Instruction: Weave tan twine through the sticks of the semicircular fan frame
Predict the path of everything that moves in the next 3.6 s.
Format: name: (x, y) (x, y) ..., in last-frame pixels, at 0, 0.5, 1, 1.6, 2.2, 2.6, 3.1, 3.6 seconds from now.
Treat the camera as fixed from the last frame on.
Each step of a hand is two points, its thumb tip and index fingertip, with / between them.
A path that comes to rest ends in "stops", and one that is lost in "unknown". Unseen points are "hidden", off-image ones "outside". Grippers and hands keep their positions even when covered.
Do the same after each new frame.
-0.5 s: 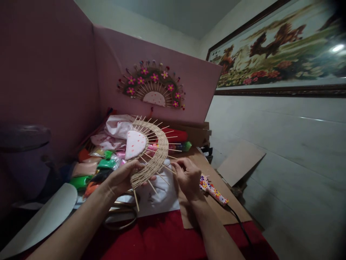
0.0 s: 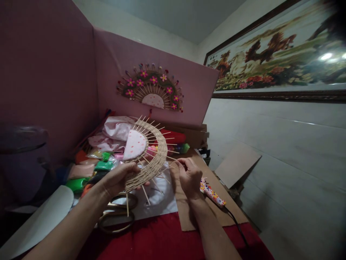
semicircular woven stick fan frame: (146, 151) (151, 155) (148, 153) (151, 155) (154, 158) (153, 158) (154, 157) (156, 156)
tan twine strand: (173, 163) (177, 162) (179, 159) (180, 159) (181, 160) (182, 158) (182, 158) (182, 162)
left hand: (141, 171)/(150, 162) (140, 176)/(151, 172) (138, 173)/(149, 161) (135, 177)/(149, 166) (138, 180)/(150, 169) (133, 180)/(147, 171) (131, 179)/(146, 171) (137, 179)/(153, 164)
right hand: (178, 162)/(177, 162) (179, 160)/(180, 163) (182, 159)/(183, 163) (184, 158)/(183, 161) (182, 159)/(183, 161) (185, 158)/(184, 160) (182, 157)/(183, 160) (178, 159)/(178, 158)

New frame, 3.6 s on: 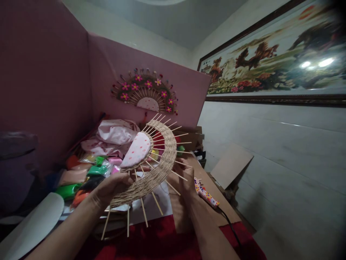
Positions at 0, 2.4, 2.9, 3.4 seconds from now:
semicircular woven stick fan frame: (151, 159) (156, 172) (156, 173) (155, 174)
tan twine strand: (176, 165) (130, 167) stops
left hand: (131, 183)/(148, 168) (133, 166)/(131, 169) (133, 166)/(134, 165) (133, 164)/(137, 162)

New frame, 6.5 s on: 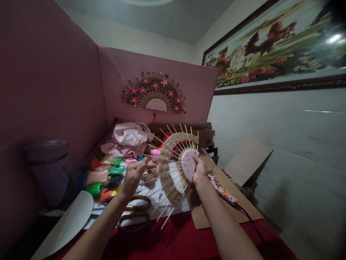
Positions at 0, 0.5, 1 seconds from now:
left hand: (148, 160)/(155, 168) (152, 162)/(156, 165) (153, 166)/(156, 166)

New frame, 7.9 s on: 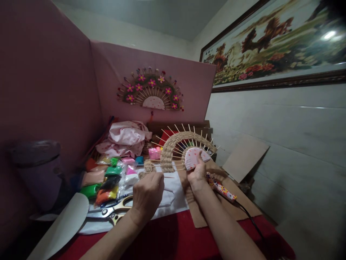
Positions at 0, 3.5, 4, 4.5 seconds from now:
left hand: (160, 178)/(162, 180) (162, 175)/(161, 173) (159, 170)/(162, 172) (158, 169)/(163, 175)
right hand: (198, 150)/(194, 152) (189, 154)/(190, 154) (194, 154)/(192, 155) (193, 154)/(192, 154)

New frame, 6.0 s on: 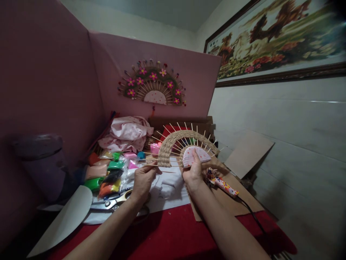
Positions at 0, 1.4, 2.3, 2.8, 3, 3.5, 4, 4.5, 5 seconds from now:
semicircular woven stick fan frame: (185, 147) (187, 146) (190, 144) (190, 142) (187, 142) (191, 141) (189, 142) (188, 142) (187, 144)
left hand: (159, 167)/(161, 171) (159, 164)/(157, 172) (161, 164)/(154, 174) (161, 164)/(156, 174) (157, 160)/(154, 170) (159, 162)/(155, 168) (160, 164)/(157, 166) (160, 164)/(155, 170) (158, 163)/(156, 167)
right hand: (192, 150)/(192, 151) (194, 150)/(192, 150) (198, 147)/(195, 147) (198, 146)/(193, 145) (189, 146)/(187, 146) (187, 150)/(188, 146) (184, 153)/(186, 148) stops

